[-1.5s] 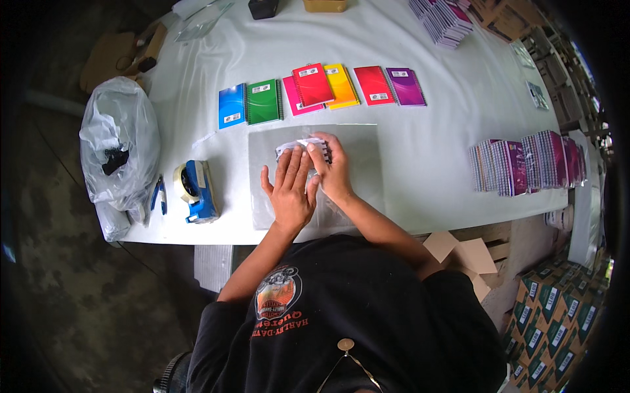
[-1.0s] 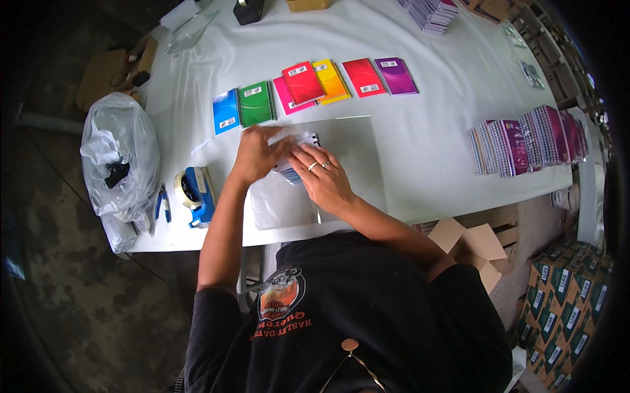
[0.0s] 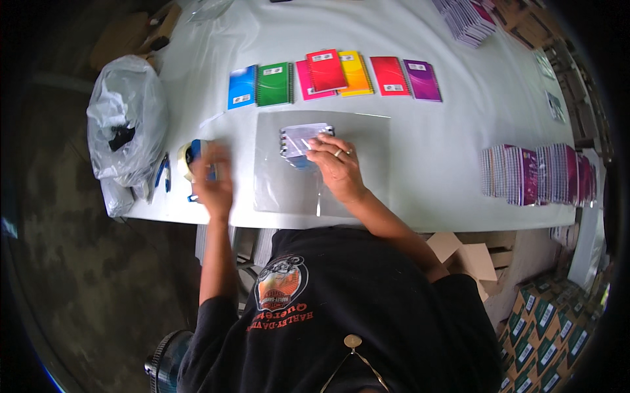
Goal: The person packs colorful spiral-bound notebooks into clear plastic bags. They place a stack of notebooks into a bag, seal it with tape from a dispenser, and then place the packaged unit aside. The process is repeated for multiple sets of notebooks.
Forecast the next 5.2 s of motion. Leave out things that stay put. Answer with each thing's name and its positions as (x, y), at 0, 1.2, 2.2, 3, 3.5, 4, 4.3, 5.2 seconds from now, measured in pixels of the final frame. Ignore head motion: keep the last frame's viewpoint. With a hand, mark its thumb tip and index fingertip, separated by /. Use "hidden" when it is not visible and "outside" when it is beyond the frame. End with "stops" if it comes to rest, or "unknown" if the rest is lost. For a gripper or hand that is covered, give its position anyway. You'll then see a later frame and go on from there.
wrapped notebook pack: (306, 143) (311, 141) (305, 143) (307, 146) (306, 145) (299, 147) (492, 169) (529, 171)
left hand: (235, 162)/(231, 149) (315, 176)/(315, 195) (297, 159)/(301, 174) (192, 205)/(200, 207) (309, 153)/(315, 174) (300, 172)/(296, 138) (464, 162)/(504, 150) (444, 108)/(439, 75)
right hand: (317, 157)/(311, 152) (325, 147)/(318, 132) (315, 162)/(301, 142) (320, 158)/(310, 136) (322, 166)/(314, 143) (320, 163)/(331, 117) (496, 206)/(524, 186) (473, 195)/(476, 191)

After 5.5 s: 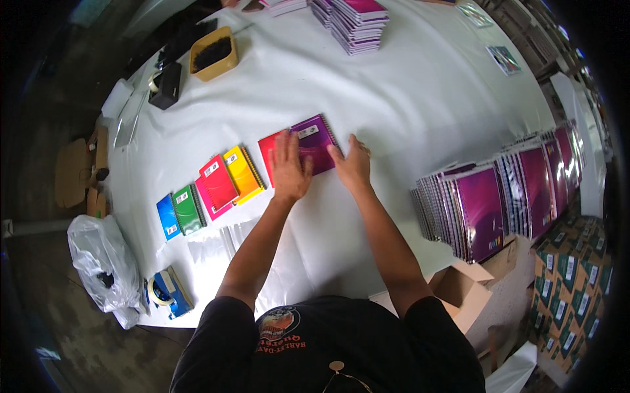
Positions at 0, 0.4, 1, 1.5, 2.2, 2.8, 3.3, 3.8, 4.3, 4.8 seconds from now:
purple notebook: (315, 143) (344, 151) (316, 167) (272, 172) (286, 177) (289, 189) (308, 173) (328, 157) (292, 176) hidden
red notebook: (272, 155) (277, 154) (332, 161) (293, 151) (305, 156) (304, 171) (337, 157) (339, 146) (312, 168) (298, 168)
red notebook: (219, 181) (219, 181) (214, 179) (294, 183) (306, 188) (316, 196) (321, 188) (323, 191) (283, 227) (274, 220)
yellow notebook: (243, 173) (243, 173) (243, 173) (243, 173) (221, 161) (301, 235) (295, 250) (297, 252) (301, 212) (308, 241)
yellow notebook: hidden hidden hidden hidden (237, 180) (243, 167) (296, 162) (350, 181) (332, 185) (325, 183)
pink notebook: (209, 199) (209, 199) (209, 199) (209, 199) (209, 199) (209, 199) (209, 199) (209, 199) (218, 191) (296, 204)
left hand: (316, 159)/(288, 135) (299, 162)/(266, 142) (243, 179)/(212, 173) (261, 172)/(243, 166) (198, 191)/(201, 186) (270, 181)/(241, 168) (285, 200)/(283, 179) (296, 253)/(295, 237) (244, 200)/(218, 185) (277, 226)/(278, 212)
right hand: (333, 152)/(354, 138) (344, 159)/(349, 144) (341, 167)/(331, 159) (300, 178)/(296, 166) (317, 177)/(309, 171) (324, 186)/(312, 185) (351, 179)/(325, 170) (358, 176)/(347, 167) (322, 200)/(312, 190) (316, 191)/(303, 189)

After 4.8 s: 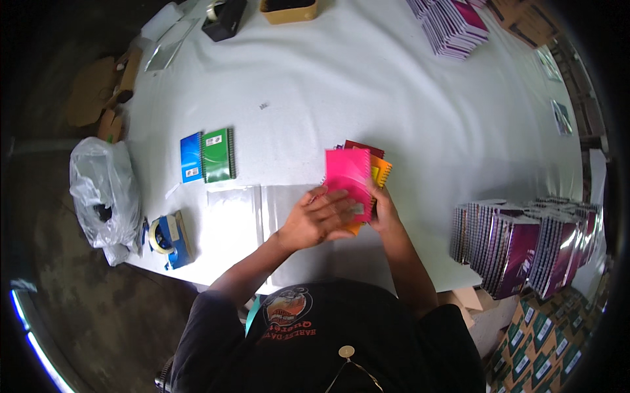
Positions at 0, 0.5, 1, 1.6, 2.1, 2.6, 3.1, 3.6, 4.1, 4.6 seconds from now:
red notebook: (365, 148) (372, 141) (378, 150) (367, 146) (327, 173) hidden hidden hidden hidden hidden
red notebook: (320, 193) (314, 182) (315, 180) hidden hidden hidden hidden hidden hidden hidden
yellow notebook: (354, 228) (329, 203) (329, 211) (319, 217) (297, 267) hidden hidden hidden hidden hidden
pink notebook: (348, 184) (354, 176) (363, 204) hidden hidden hidden hidden hidden hidden hidden
green notebook: (218, 155) (228, 134) (348, 178) (318, 184) (281, 236) hidden hidden hidden hidden hidden
green notebook: hidden (215, 143) (219, 147) (349, 184) (315, 218) hidden hidden hidden hidden hidden
blue notebook: (191, 157) (191, 157) (191, 157) (191, 157) (244, 188) (265, 275) (272, 264) (269, 272) (261, 252) (262, 231)
left hand: (322, 200)/(330, 187) (229, 148)/(223, 144) (237, 151)/(224, 144) (230, 148)/(216, 140) (235, 211)/(229, 208) (259, 275)/(247, 234) (275, 266)/(260, 225) (282, 272)/(260, 229) (268, 266)/(262, 237) (262, 250)/(267, 238)
right hand: (372, 178)/(357, 170) (361, 177)/(357, 166) (361, 178)/(358, 163) (357, 183)/(355, 167) (324, 213)/(323, 191) (272, 285)/(277, 234) (267, 277)/(287, 225) (267, 287)/(284, 229) (260, 264)/(280, 235) (259, 237)/(283, 246)

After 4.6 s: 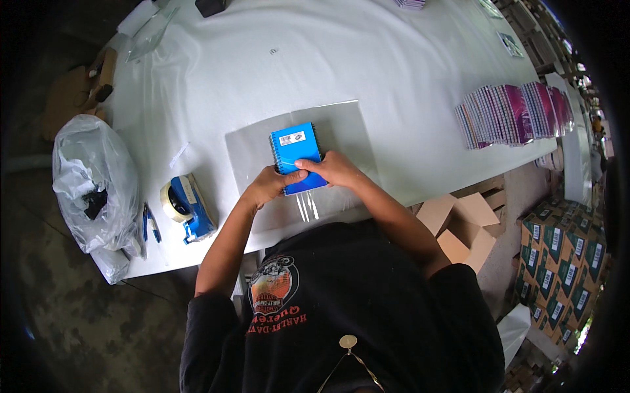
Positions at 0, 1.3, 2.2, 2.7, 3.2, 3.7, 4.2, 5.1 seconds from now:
left hand: (306, 173)/(300, 174) (267, 175)/(247, 158) (249, 178)/(240, 172) (250, 172)/(237, 170) (235, 171)/(234, 170) (235, 173)/(233, 174) (238, 171)/(224, 170) (286, 172)/(280, 174)
right hand: (297, 166)/(318, 177) (338, 150)/(339, 135) (351, 157)/(354, 142) (360, 141)/(363, 133) (355, 137)/(355, 132) (351, 138)/(351, 136) (346, 133)/(351, 131) (319, 155)/(324, 158)

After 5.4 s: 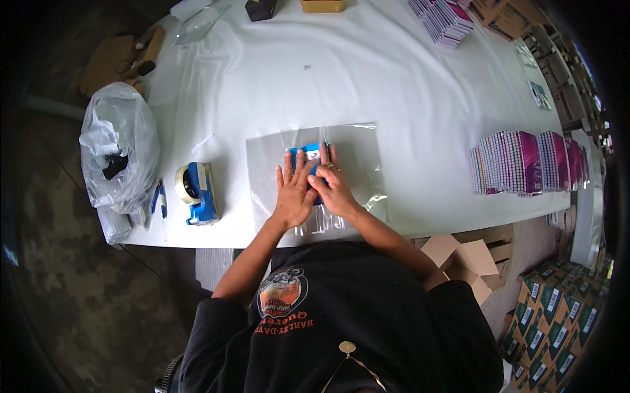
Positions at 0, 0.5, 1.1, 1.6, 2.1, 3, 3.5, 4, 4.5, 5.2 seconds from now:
clear plastic wrap: (311, 179) (313, 175) (310, 178) (315, 177) (315, 177) (309, 177) (305, 163) (301, 165) stops
left hand: (314, 187)/(312, 164) (279, 102)/(270, 104) (303, 175)/(301, 147) (322, 217)/(323, 201) (193, 210)/(199, 213) (278, 184)/(253, 175) (295, 171)/(276, 146) (315, 185)/(303, 164) (304, 151)/(303, 138) (193, 209)/(198, 213)
right hand: (311, 180)/(318, 181) (309, 182)/(324, 184) (306, 180)/(311, 179) (315, 184)/(321, 189) (323, 184)/(306, 155) (313, 189)/(302, 141) (305, 166)/(317, 136) (312, 161)/(321, 137) (311, 179)/(301, 162) (316, 175)/(309, 174)

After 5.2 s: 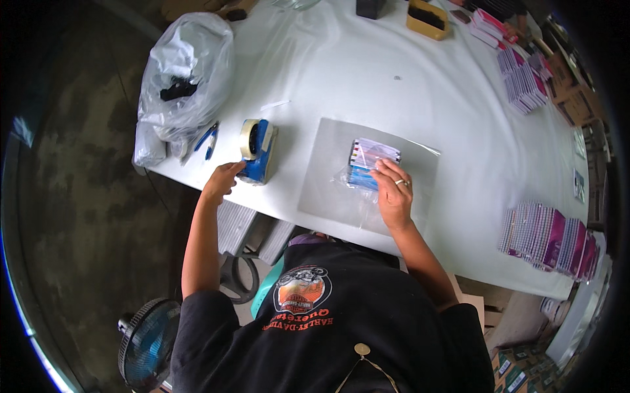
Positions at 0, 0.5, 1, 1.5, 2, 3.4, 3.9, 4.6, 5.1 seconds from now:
blue notebook: (366, 177) (368, 177) (363, 178) (357, 172) (381, 173) (373, 171) (373, 173) (371, 173) (372, 166)
clear plastic wrap: (372, 165) (376, 166) (368, 165) (361, 154) (386, 161) (378, 156) (379, 156) (381, 156) (372, 153)
left hand: (242, 162)/(243, 168) (217, 155)/(222, 158) (367, 175)/(360, 193) (338, 180)/(340, 160) (333, 117)/(333, 87) (362, 163)/(363, 148) (390, 193)/(365, 140) (378, 149)/(380, 139) (364, 174)/(379, 168)
right hand: (379, 175)/(374, 172) (381, 178)/(377, 173) (374, 182)/(373, 163) (382, 182)/(397, 129) (437, 146)/(434, 124) (386, 151)/(391, 146) (369, 179)/(381, 157) (372, 176)/(369, 159) (379, 171)/(384, 153)

